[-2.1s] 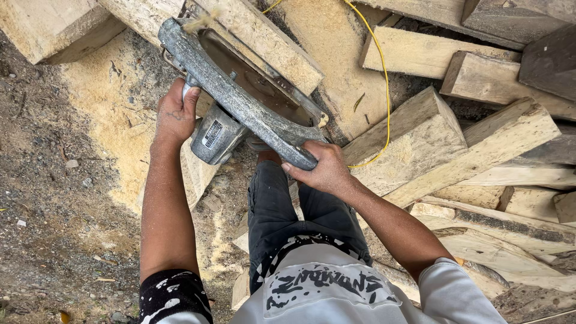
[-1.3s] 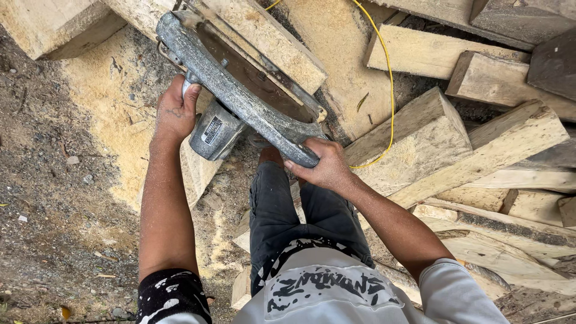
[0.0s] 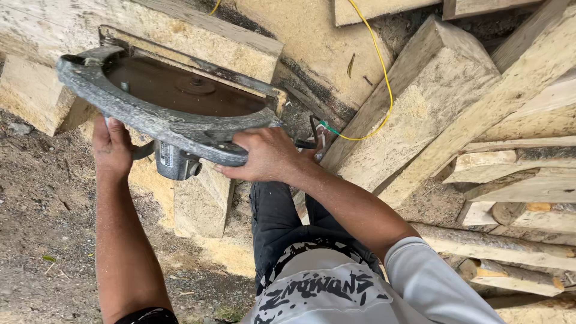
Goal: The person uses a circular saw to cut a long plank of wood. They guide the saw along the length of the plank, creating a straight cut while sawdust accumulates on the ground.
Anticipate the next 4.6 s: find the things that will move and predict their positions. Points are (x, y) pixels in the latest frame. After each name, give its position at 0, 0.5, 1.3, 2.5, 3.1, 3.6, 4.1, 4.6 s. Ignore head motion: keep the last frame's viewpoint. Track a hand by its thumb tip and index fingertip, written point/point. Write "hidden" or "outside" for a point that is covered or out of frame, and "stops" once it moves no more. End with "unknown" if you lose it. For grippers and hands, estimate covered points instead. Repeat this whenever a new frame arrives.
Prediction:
gray circular saw: (173, 110) (109, 128) (79, 73) (225, 64) (222, 53) (214, 43) (209, 38) (203, 38)
left hand: (111, 114)/(123, 125) (64, 113)/(58, 112) (8, 89)/(22, 99) (175, 69)/(170, 80) (183, 66)/(178, 79) (183, 57)/(174, 65) (179, 52)/(175, 65) (179, 53)/(169, 59)
right hand: (222, 171)/(239, 150) (93, 244)/(115, 207) (8, 239)/(29, 184) (280, 116)/(285, 93) (291, 108)/(296, 88) (283, 96)/(286, 74) stops

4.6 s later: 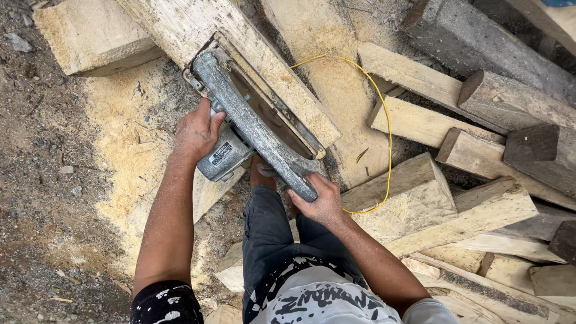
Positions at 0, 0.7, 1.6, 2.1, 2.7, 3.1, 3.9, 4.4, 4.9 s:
left hand: (223, 113)/(210, 109) (224, 111)/(210, 106) (222, 110)/(208, 104) (223, 109)/(208, 104) (221, 107)/(206, 102) (222, 108)/(209, 103) (205, 103)/(208, 93) (219, 94)/(206, 85) (218, 96)/(202, 87)
right hand: (291, 193)/(302, 180) (290, 190)/(301, 180) (288, 190)/(299, 178) (288, 190)/(299, 179) (287, 189)/(298, 177) (287, 192)/(299, 177) (272, 182)/(287, 168) (283, 175)/(295, 166) (285, 177)/(295, 163)

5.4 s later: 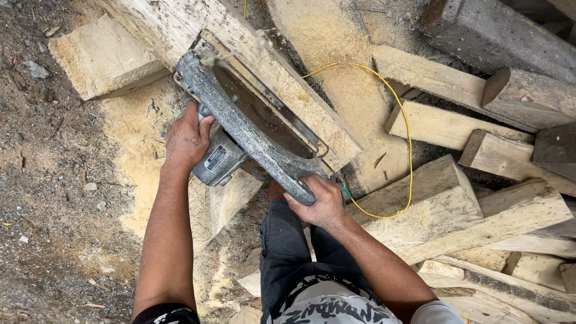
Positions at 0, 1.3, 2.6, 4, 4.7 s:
gray circular saw: (247, 121) (242, 117) (239, 113) (237, 113) (234, 109)
left hand: (214, 116)/(199, 107) (203, 108)/(197, 110) (182, 94)/(193, 108) (174, 90)/(187, 106) (173, 88)/(183, 102)
right hand: (289, 196)/(300, 179) (285, 194)/(297, 178) (284, 190)/(295, 175) (279, 187)/(291, 170) (276, 185)/(287, 169)

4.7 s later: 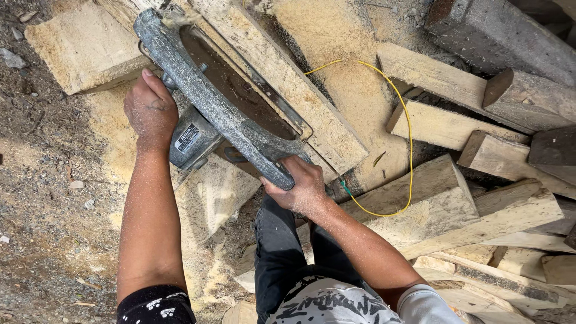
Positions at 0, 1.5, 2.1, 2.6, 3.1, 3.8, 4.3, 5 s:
gray circular saw: (219, 97) (216, 93) (213, 92) (212, 93) (211, 92) stops
left hand: (149, 72)/(162, 89) (140, 63)/(156, 82) (139, 62)/(154, 80) (138, 61)/(154, 80) (137, 60)/(153, 78) (134, 58)/(152, 74) stops

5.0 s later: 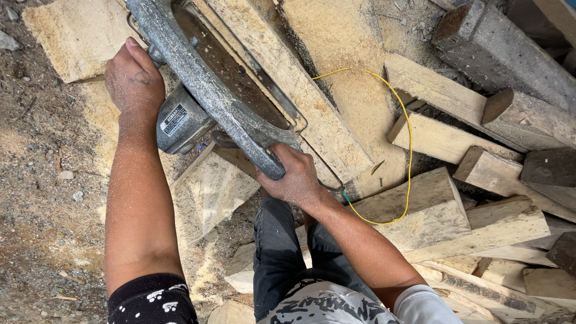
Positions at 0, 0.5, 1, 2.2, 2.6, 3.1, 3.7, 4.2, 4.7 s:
gray circular saw: (207, 81) (213, 88) (232, 109) (224, 104) (225, 95) (209, 80) (205, 71) (208, 71) (203, 65)
yellow and black power cord: (410, 135) (410, 135) (410, 135) (399, 94) (364, 79) stops
left hand: (128, 41)/(146, 57) (128, 48)/(144, 69) (129, 130)/(132, 131) (392, 169)/(392, 153) (283, 204)/(289, 204) (161, 73)/(142, 47) (156, 54)/(148, 51) (159, 51)/(149, 50) (158, 50)/(147, 49)
right hand: (259, 169)/(267, 151) (259, 166)/(267, 151) (252, 170)/(265, 144) (259, 162)/(268, 143) (260, 160)/(269, 142) (258, 162)/(266, 142) (256, 155)/(263, 138) stops

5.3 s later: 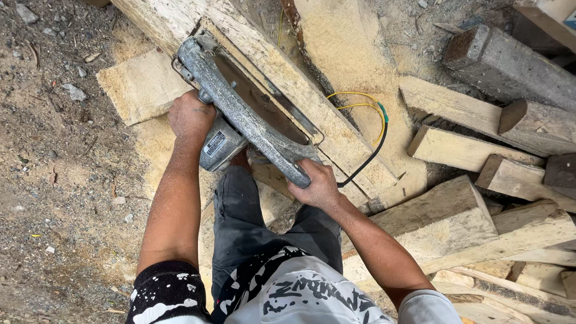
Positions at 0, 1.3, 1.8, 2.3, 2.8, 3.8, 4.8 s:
left hand: (209, 106)/(203, 103) (208, 100)/(199, 98) (208, 97)/(200, 95) (203, 100)/(198, 97) (205, 99)/(196, 97) (203, 97)/(196, 94) (201, 94)/(195, 93)

